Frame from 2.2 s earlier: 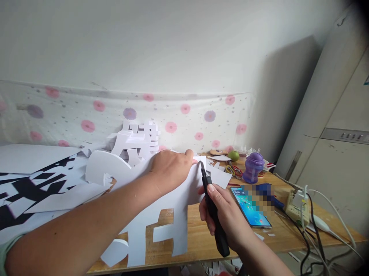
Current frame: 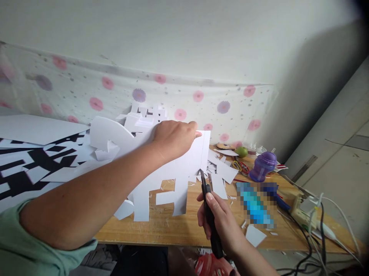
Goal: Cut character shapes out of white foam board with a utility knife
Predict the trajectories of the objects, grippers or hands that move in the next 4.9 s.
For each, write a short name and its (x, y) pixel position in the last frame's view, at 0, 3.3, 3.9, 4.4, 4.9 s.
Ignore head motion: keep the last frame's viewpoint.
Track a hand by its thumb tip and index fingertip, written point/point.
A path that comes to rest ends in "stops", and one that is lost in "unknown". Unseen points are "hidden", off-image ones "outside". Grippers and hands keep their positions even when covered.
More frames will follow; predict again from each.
black utility knife: (210, 215) (232, 198) (217, 199) (208, 198) (204, 196)
white foam board character cutout: (163, 170) (181, 185) stops
left hand: (197, 132)/(187, 132) (171, 233)/(183, 217) (161, 260)/(185, 222) (149, 270)/(186, 224) (150, 267)/(186, 225)
right hand: (206, 192)/(198, 203) (234, 186)/(232, 180) (218, 196)/(216, 192) (198, 199)/(198, 204) (192, 197)/(193, 204)

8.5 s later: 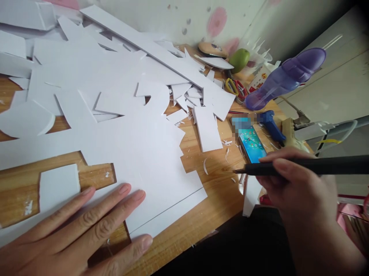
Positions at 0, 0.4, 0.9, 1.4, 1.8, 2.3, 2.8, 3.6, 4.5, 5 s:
black utility knife: (306, 166) (363, 248) (220, 275) hidden hidden (336, 248) (215, 250) (227, 231) (241, 216) (246, 213)
white foam board character cutout: hidden hidden (119, 155) (106, 152) hidden (91, 124) (99, 133) (99, 142) (106, 145) (101, 144)
narrow white foam strip: (170, 215) (170, 215) (174, 228) (209, 166) (209, 166) (209, 166) (209, 166) hidden hidden hidden
right hand: (267, 156)/(270, 160) (263, 210)/(270, 219) (210, 235)/(199, 228) unknown

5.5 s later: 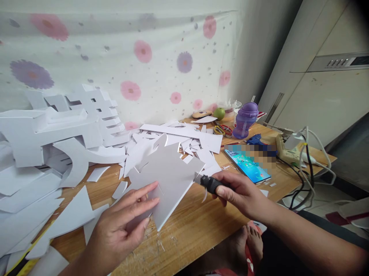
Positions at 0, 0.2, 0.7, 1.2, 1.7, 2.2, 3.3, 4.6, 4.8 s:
black utility knife: (212, 184) (210, 189) (231, 180) (206, 200) (205, 197) (207, 193) (212, 183) (228, 183) (229, 183)
white foam board character cutout: (161, 172) (161, 172) (151, 168) (153, 171) (156, 174) (158, 173) (158, 173) (150, 167) (149, 166)
right hand: (217, 185)/(212, 189) (215, 188)/(211, 191) (229, 172)/(227, 178) (206, 205)/(207, 204) (206, 204)/(204, 200) (209, 199)/(206, 196) (212, 190)/(211, 190) (211, 180)/(218, 180) (214, 178)/(214, 172)

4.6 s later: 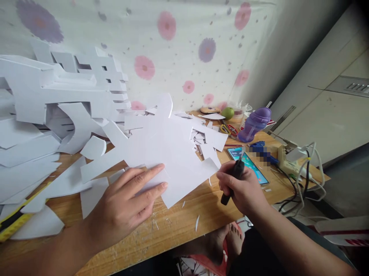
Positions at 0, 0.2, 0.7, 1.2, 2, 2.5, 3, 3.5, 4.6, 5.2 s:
black utility knife: (233, 179) (234, 180) (224, 187) (231, 186) (206, 183) (203, 185) (197, 190) (200, 188) (187, 201) (184, 202)
white foam board character cutout: (159, 150) (158, 148) (164, 156) (152, 150) (162, 154) (163, 153) (161, 152) (162, 154) (156, 155) (156, 155)
left hand: (147, 192)/(164, 187) (147, 192)/(164, 186) (154, 189)/(170, 179) (146, 185)/(167, 178) (143, 189)/(166, 180) stops
right hand: (217, 173)/(223, 175) (220, 172)/(219, 167) (211, 173)/(216, 173) (228, 187)/(221, 176) (201, 185)/(203, 194) (198, 188)/(201, 197) (193, 193)/(192, 197) (194, 190)/(197, 199) (180, 208)/(175, 206) (177, 208)/(173, 208)

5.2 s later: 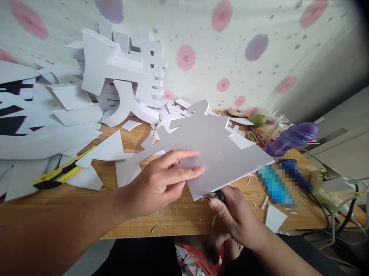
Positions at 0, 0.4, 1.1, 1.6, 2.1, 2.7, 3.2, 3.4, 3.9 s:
black utility knife: (216, 195) (210, 198) (212, 194) (213, 190) (230, 180) (230, 181) (234, 176) (233, 176) (237, 176)
white foam board character cutout: (199, 143) (199, 143) (190, 135) (193, 139) (195, 138) stops
left hand: (181, 173)/(206, 171) (180, 174)/(204, 171) (177, 167)/(199, 163) (177, 169)/(201, 162) (176, 169)/(201, 163) (174, 168)/(200, 162) (178, 168)/(205, 161) stops
right hand: (208, 199)/(201, 197) (200, 205)/(196, 200) (209, 203)/(205, 184) (205, 195)/(208, 181) (215, 185)/(220, 173) (217, 185)/(221, 174) (220, 180)/(225, 169) (220, 179)/(226, 169) (225, 178)/(229, 168)

